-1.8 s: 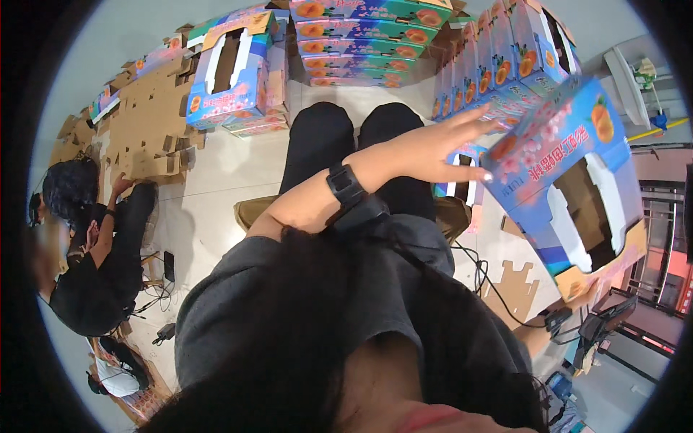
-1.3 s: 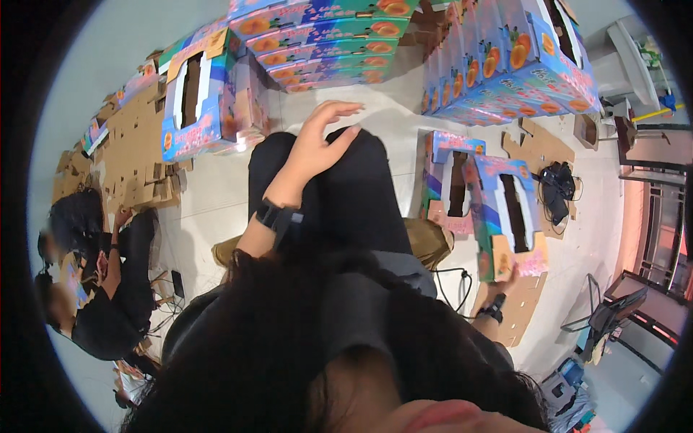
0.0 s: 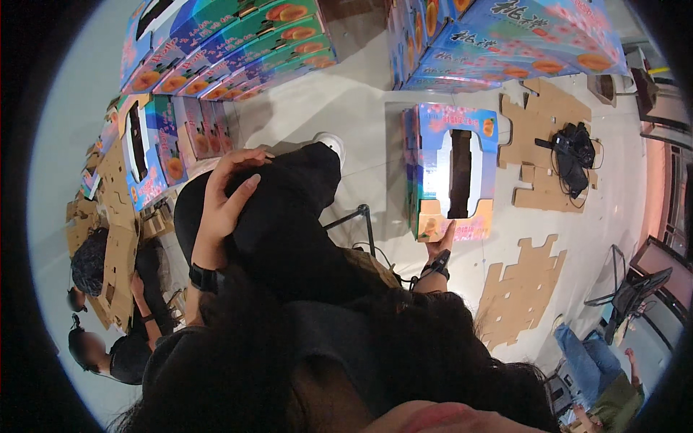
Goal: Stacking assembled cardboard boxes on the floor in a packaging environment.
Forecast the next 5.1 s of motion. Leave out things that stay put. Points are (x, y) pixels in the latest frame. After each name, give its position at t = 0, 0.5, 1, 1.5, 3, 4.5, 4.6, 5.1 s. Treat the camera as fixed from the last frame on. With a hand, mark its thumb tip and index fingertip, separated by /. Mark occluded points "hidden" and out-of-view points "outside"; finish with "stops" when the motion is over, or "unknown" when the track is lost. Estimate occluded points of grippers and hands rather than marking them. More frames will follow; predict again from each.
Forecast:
blue peach-print cardboard box: (455, 173) (450, 177) (447, 171) (424, 214) stops
blue peach-print cardboard box: (149, 146) (149, 146) (149, 146) (147, 142) (185, 175) (243, 188) (248, 185) (238, 190)
left hand: (255, 181)/(260, 154) (253, 182)/(259, 155) (256, 181)/(259, 154) (155, 160)/(142, 161) (183, 323)/(132, 287) (153, 181)/(155, 147) (154, 176)/(158, 147) (126, 233)/(111, 200)
right hand: (455, 223)/(441, 217) (453, 226)/(438, 220) (453, 222)/(440, 220) (471, 199)/(486, 193) (401, 204)/(416, 179) (236, 284)/(213, 237) (235, 281)/(211, 232) (333, 226)/(342, 150)

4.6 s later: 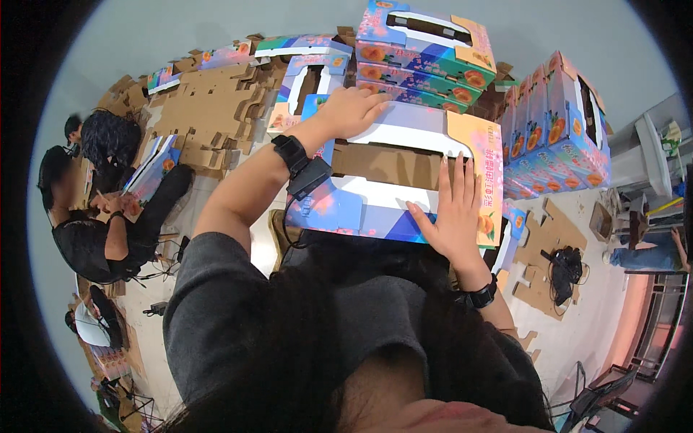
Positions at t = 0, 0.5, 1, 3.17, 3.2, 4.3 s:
blue peach-print cardboard box: (398, 171) (393, 170) (390, 173) (391, 153) (391, 155) (445, 78)
left hand: (382, 109)/(387, 99) (314, 114)/(297, 86) (304, 137)/(323, 144) (296, 192)/(299, 172) (298, 193)/(299, 170) (309, 174)/(332, 170)
right hand: (415, 204)/(447, 161) (503, 193)/(518, 166) (468, 110)/(479, 96) (501, 195)/(484, 187) (501, 195)/(484, 187) (555, 161)/(538, 145)

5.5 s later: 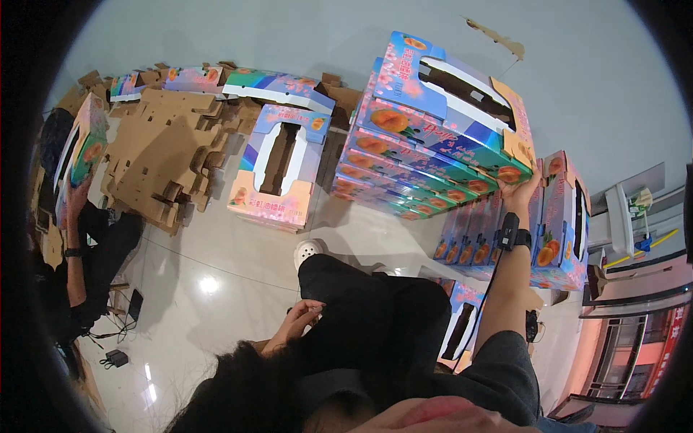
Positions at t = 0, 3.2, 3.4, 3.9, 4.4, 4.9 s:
blue peach-print cardboard box: (455, 106) (460, 136) stops
left hand: (317, 308)/(322, 306) (267, 285)/(267, 277) (272, 284)/(271, 278) (285, 287)/(285, 281) (304, 289)/(306, 282) (299, 291)/(301, 284)
right hand: (536, 165)/(519, 155) (409, 346)/(440, 341) (408, 350)/(431, 341) (411, 350)/(442, 344) (509, 305)/(508, 306) (575, 262)/(557, 260)

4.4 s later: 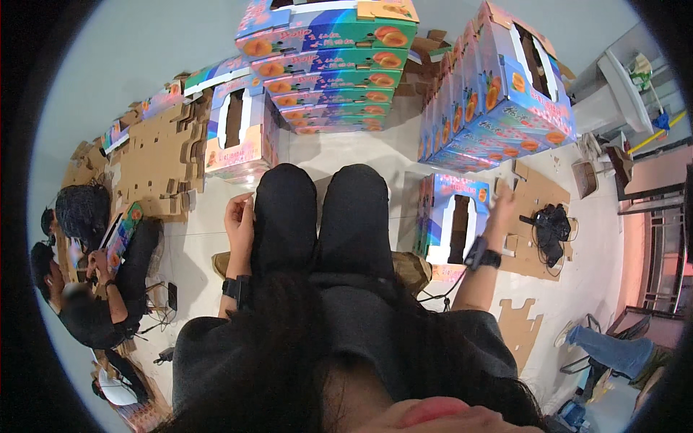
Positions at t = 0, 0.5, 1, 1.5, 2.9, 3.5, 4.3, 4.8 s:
blue peach-print cardboard box: (527, 70) (524, 67) (532, 70) (539, 103) (497, 251) (481, 252) (498, 234) (507, 198)
left hand: (250, 198)/(252, 193) (249, 202)/(250, 197) (250, 199)/(254, 194) (262, 163)/(264, 150) (463, 181)/(461, 179) (429, 213)/(437, 191) (448, 256)/(468, 196) (456, 226)/(449, 187)
right hand: (504, 186)/(509, 192) (560, 114)/(543, 121) (573, 115)/(558, 113) (604, 188)/(591, 169) (533, 298)/(528, 289) (497, 304)/(487, 292) (531, 275)/(540, 207) (569, 233)/(599, 228)

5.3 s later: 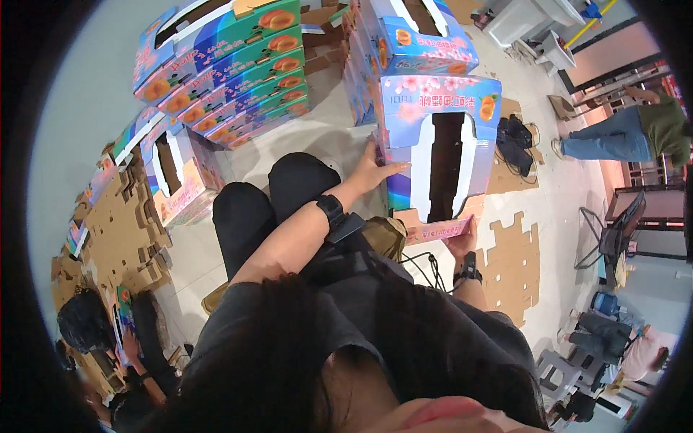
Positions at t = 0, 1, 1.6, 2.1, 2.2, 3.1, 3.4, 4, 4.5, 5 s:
blue peach-print cardboard box: (439, 157) (426, 175) (423, 170) (426, 168) (422, 168) (403, 175) (405, 180) stops
blue peach-print cardboard box: (121, 325) (121, 325) (121, 325) (121, 325) (121, 325) (121, 325) (165, 163) (169, 176) (168, 178) (208, 146)
left hand: (405, 167)/(388, 142) (399, 190)/(384, 200) (400, 198)/(383, 205) (398, 199)/(380, 202) (394, 200)/(376, 201) (209, 134)/(209, 135) (196, 175)/(161, 167) (179, 196)/(153, 194) (175, 283)/(132, 253) (226, 270)/(179, 223)
right hand: (477, 218)/(460, 211) (484, 213)/(473, 208) (474, 217)/(464, 209) (475, 211)/(464, 208) (470, 210)/(459, 218) (450, 169)/(460, 152) (447, 190)/(448, 177) (462, 184)/(463, 175) (297, 133)/(292, 93) (279, 124)/(276, 107)

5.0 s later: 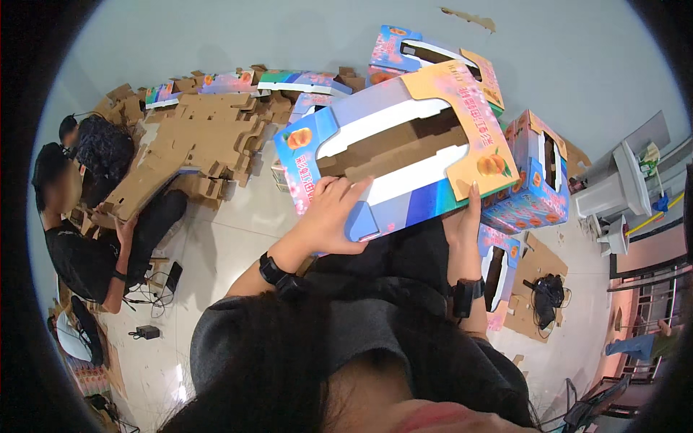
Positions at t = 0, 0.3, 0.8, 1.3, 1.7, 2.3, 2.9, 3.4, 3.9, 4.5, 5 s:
blue peach-print cardboard box: (395, 152) (402, 159) (404, 169) (405, 167) (413, 168) (518, 233) (519, 300) (506, 279) (496, 282) (500, 280) (501, 280)
left hand: (361, 240)/(368, 180) (374, 242)/(384, 187) (309, 187)/(274, 149) (331, 217)/(331, 203) (306, 206)/(317, 197) (401, 178)/(420, 186) (402, 192)/(413, 205) (392, 201)/(401, 210) (396, 204)/(402, 210) stops
right hand: (473, 183)/(463, 170) (472, 197)/(469, 183) (471, 206)/(467, 190) (470, 206)/(462, 191) (550, 225)/(517, 197) (585, 293)/(585, 283) (534, 351)/(524, 343) (513, 328)/(503, 320) (502, 331)/(486, 325) (507, 329)/(492, 321) (508, 328)/(492, 321)

